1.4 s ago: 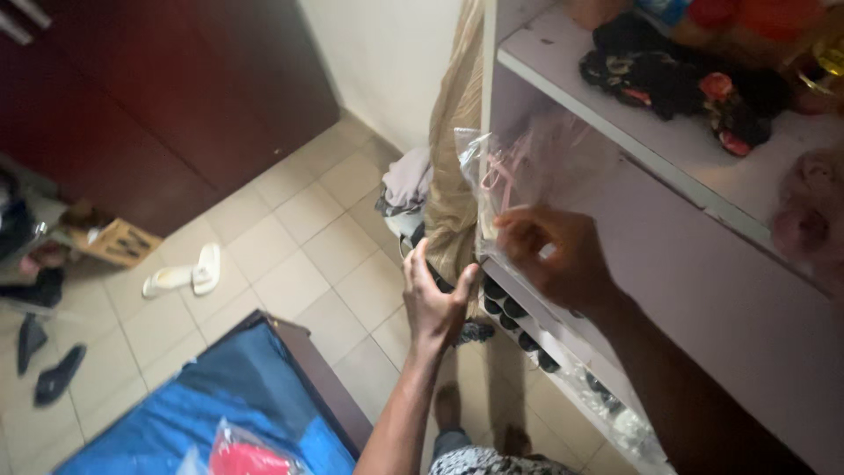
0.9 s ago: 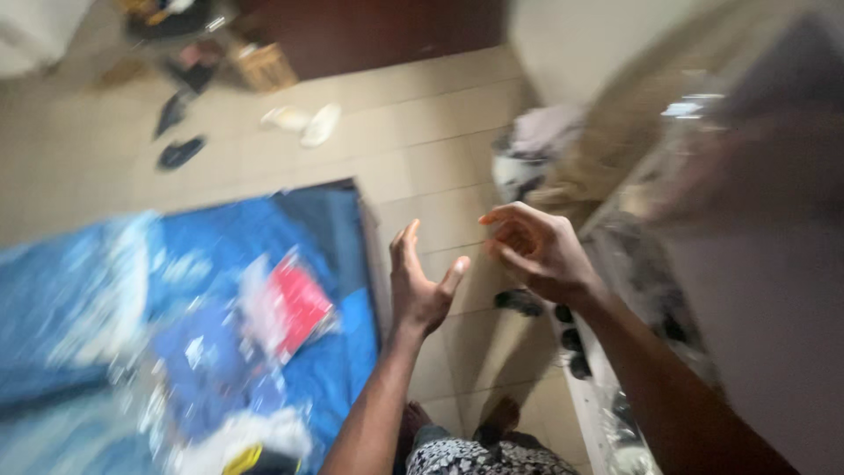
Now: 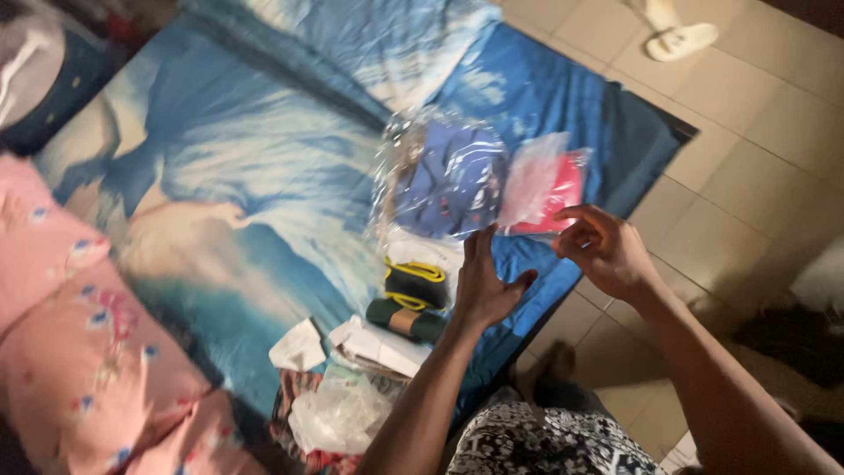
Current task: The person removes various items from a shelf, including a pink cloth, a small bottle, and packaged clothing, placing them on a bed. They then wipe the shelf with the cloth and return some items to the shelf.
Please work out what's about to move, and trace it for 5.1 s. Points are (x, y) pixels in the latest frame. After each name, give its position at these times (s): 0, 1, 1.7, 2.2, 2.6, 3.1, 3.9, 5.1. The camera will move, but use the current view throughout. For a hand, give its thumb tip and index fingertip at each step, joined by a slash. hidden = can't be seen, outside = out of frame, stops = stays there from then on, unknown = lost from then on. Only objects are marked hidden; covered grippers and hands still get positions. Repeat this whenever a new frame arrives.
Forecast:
blue fabric item in clear plastic packaging: (448, 178) (448, 178) (448, 178) (476, 153) (463, 120) (518, 140) (667, 184) outside
left hand: (535, 273)/(493, 222) (485, 201)/(444, 176) (480, 184)/(445, 164) (480, 187)/(449, 168) (484, 176)/(455, 169) (463, 132)/(468, 137) (618, 133)/(602, 131) outside
right hand: (564, 242)/(559, 215) (490, 165)/(485, 132) (495, 143)/(505, 95) (511, 138)/(514, 124) (504, 111)/(510, 103) (511, 199)/(514, 176) (639, 283)/(717, 250) outside

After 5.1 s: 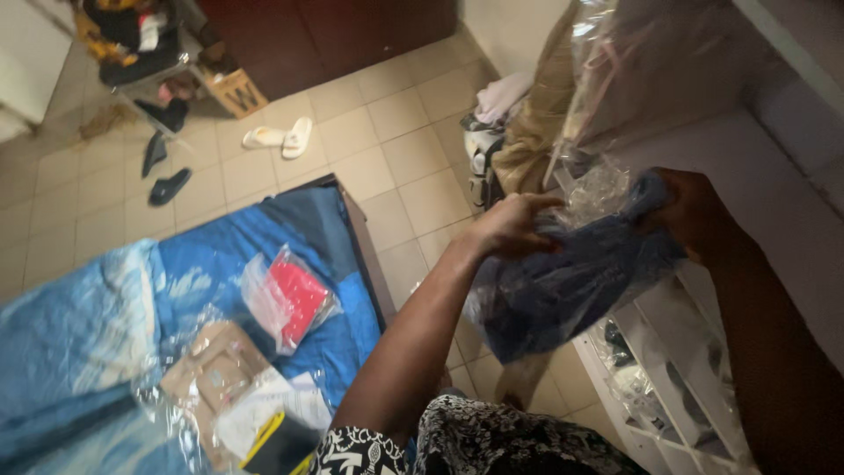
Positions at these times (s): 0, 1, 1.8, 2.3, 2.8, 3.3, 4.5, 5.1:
blue fabric item in clear plastic packaging: (574, 270) (562, 255) (669, 147) (687, 98) (672, 90) (668, 96) (681, 107) (683, 108)
left hand: (549, 250)/(559, 203) (598, 223)/(618, 208) (719, 104)/(727, 89) (712, 110)/(730, 49) (595, 150)/(629, 112) (591, 144)/(634, 109) (597, 182)/(571, 120) (602, 168)/(576, 124)
right hand: (634, 224)/(625, 191) (632, 296)/(625, 286) (690, 230)/(684, 244) (619, 210)/(679, 206) (610, 190)/(671, 168) (593, 196)/(664, 167) (611, 188)/(659, 180) (596, 195)/(644, 170)

